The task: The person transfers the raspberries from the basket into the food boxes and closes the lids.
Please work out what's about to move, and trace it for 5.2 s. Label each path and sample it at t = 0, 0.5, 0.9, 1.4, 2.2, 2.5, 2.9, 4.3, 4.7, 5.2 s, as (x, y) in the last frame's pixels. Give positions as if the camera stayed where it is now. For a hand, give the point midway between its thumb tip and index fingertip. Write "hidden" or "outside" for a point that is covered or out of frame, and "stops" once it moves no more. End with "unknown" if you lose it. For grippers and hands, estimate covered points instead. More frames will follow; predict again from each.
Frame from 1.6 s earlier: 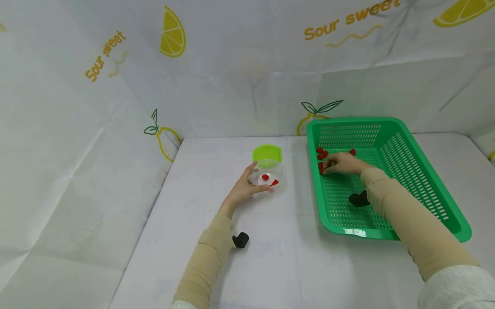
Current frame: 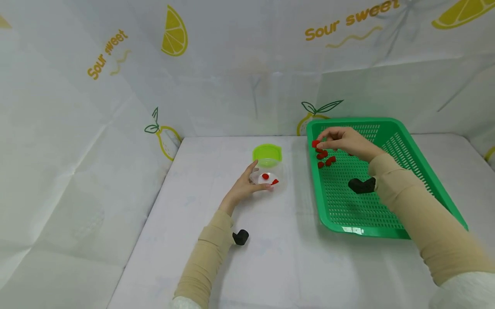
red raspberry: (316, 143) (290, 144) (276, 145) (270, 155) (272, 168) (273, 170) stops
right hand: (326, 144) (298, 144) (283, 145) (277, 155) (279, 167) (280, 169) (280, 170) (278, 163) (287, 152) (318, 142)

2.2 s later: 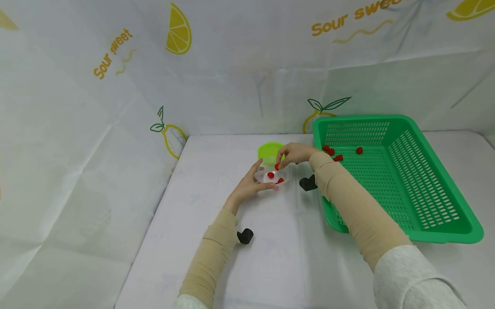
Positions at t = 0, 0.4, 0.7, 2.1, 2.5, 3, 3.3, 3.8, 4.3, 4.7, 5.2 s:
right hand: (285, 166) (285, 168) (286, 169) (284, 162) (293, 151) (325, 140) (337, 141) (338, 155) (334, 160) (333, 164) (332, 165)

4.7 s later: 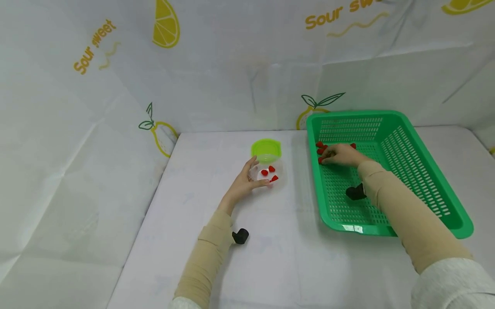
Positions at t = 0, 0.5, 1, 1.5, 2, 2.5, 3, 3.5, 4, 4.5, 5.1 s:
red raspberry: (320, 160) (320, 160) (321, 159) (326, 149) (317, 138) (293, 138) (271, 147) (267, 155) (269, 163) (272, 165) (276, 173)
right hand: (328, 161) (326, 162) (328, 160) (332, 151) (323, 140) (299, 141) (277, 148) (274, 156) (277, 165) stops

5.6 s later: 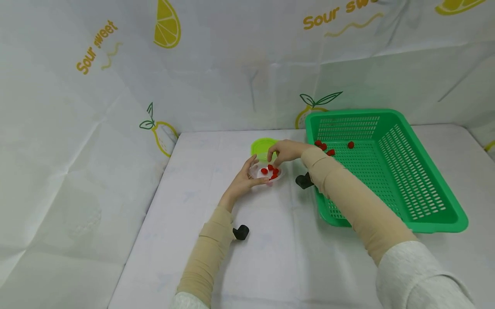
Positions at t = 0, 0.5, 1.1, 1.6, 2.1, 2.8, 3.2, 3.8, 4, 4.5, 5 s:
red raspberry: (328, 154) (328, 154) (328, 154) (328, 154) (328, 154) (328, 156) (328, 156) (327, 149) (327, 146) (320, 137) (300, 135)
right hand: (277, 164) (280, 154) (313, 136) (333, 140) (337, 147) (334, 157) (333, 157) (334, 151) (334, 147) (327, 138) (308, 135)

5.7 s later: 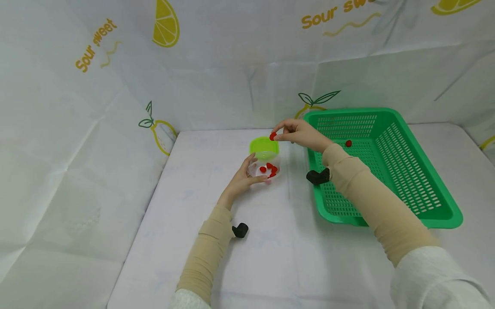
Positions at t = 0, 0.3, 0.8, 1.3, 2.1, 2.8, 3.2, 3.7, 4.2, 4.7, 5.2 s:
red raspberry: (273, 136) (267, 140) (266, 149) (266, 156) (269, 163) (265, 175) stops
right hand: (279, 135) (273, 139) (272, 148) (272, 156) (275, 161) (273, 159) (273, 152) (289, 138) (319, 133) (333, 140) (338, 148)

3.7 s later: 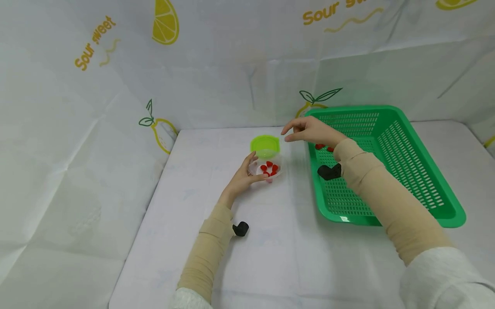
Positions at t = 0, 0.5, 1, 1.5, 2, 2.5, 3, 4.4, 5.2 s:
red raspberry: (330, 149) (330, 149) (330, 149) (330, 149) (330, 150) (330, 150) (329, 141) (298, 127) (272, 137)
right hand: (290, 137) (320, 131) (335, 138) (339, 146) (337, 149) (337, 150) (337, 142) (307, 128) (279, 137)

